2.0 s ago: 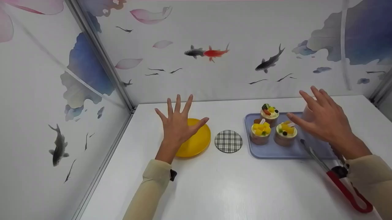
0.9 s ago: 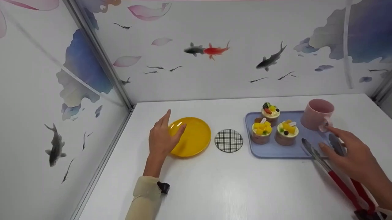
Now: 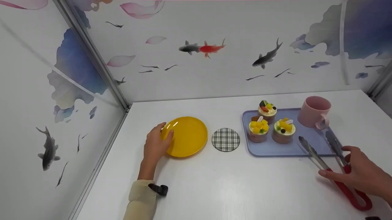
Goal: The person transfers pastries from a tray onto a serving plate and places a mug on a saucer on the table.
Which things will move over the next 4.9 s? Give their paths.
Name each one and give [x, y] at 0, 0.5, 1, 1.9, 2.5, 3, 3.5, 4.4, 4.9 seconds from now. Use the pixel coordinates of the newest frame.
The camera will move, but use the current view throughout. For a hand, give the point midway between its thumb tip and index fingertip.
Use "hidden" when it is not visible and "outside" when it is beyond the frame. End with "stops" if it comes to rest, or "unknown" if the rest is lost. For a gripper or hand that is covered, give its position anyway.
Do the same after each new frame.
metal tongs with red handles: [337, 169] [337, 169] [336, 166] [333, 160] [321, 154] [313, 148] [309, 147] stops
left hand: [173, 127] [172, 129] [172, 129] [172, 130] [172, 130] [171, 131] [168, 134] stops
right hand: [334, 161] [337, 174] unknown

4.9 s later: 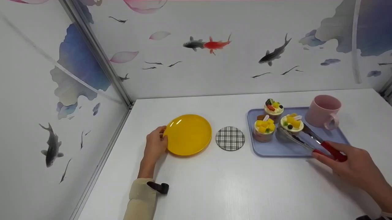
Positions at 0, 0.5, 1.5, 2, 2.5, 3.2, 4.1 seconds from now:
metal tongs with red handles: [318, 145] [318, 144] [317, 140] [309, 138] [299, 137] [285, 138] [263, 139]
cupcake with orange slices and a blueberry: [290, 127] [291, 124] [290, 118] [283, 116] [272, 116] [258, 120] [238, 123]
right hand: [319, 153] [319, 150] [318, 146] [312, 143] [302, 143] [287, 144] [266, 143]

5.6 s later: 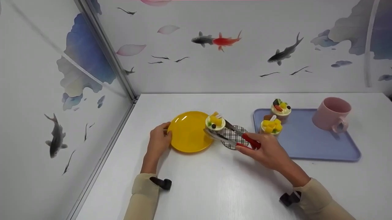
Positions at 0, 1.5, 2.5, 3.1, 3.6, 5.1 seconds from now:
metal tongs with red handles: [239, 139] [218, 132] [211, 130] [209, 129] [212, 131] [241, 143]
cupcake with orange slices and a blueberry: [215, 125] [197, 120] [191, 119] stops
right hand: [241, 142] [221, 135] [213, 132] [211, 131] [214, 134] [244, 148]

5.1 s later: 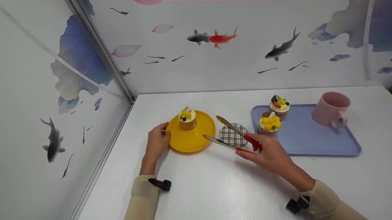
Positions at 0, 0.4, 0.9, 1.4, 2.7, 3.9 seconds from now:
metal tongs with red handles: [240, 141] [254, 146] [274, 146] [287, 141] [297, 143] [297, 143]
right hand: [242, 146] [256, 150] [276, 151] [289, 145] [300, 148] [297, 149]

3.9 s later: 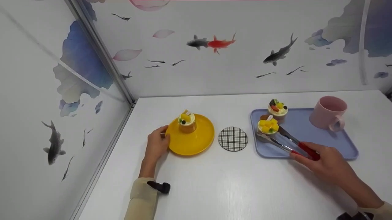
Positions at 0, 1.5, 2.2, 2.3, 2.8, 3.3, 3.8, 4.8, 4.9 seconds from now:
metal tongs with red handles: [295, 147] [294, 146] [286, 144] [283, 144] [273, 144] [262, 144] [256, 144] [237, 145] [236, 144]
cupcake with mango cubes and chocolate: [268, 129] [268, 126] [260, 123] [257, 124] [246, 126] [236, 127] [230, 127] [211, 130] [210, 130]
right hand: [295, 153] [297, 150] [288, 148] [285, 148] [274, 148] [264, 148] [257, 147] [238, 150] [237, 150]

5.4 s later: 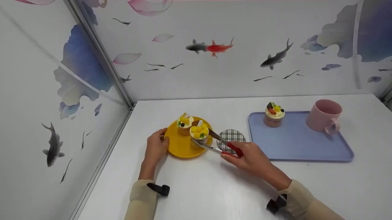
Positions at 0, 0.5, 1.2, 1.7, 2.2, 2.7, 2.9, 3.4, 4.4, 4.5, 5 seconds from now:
metal tongs with red handles: [225, 148] [219, 148] [208, 149] [205, 149] [203, 149] [202, 147] [201, 148] [205, 150] [225, 156] [228, 156] [243, 154]
cupcake with mango cubes and chocolate: [199, 134] [193, 136] [183, 138] [181, 138] stops
right hand: [226, 152] [220, 152] [210, 153] [208, 154] [206, 154] [205, 153] [205, 154] [208, 155] [227, 161] [230, 161] [245, 159]

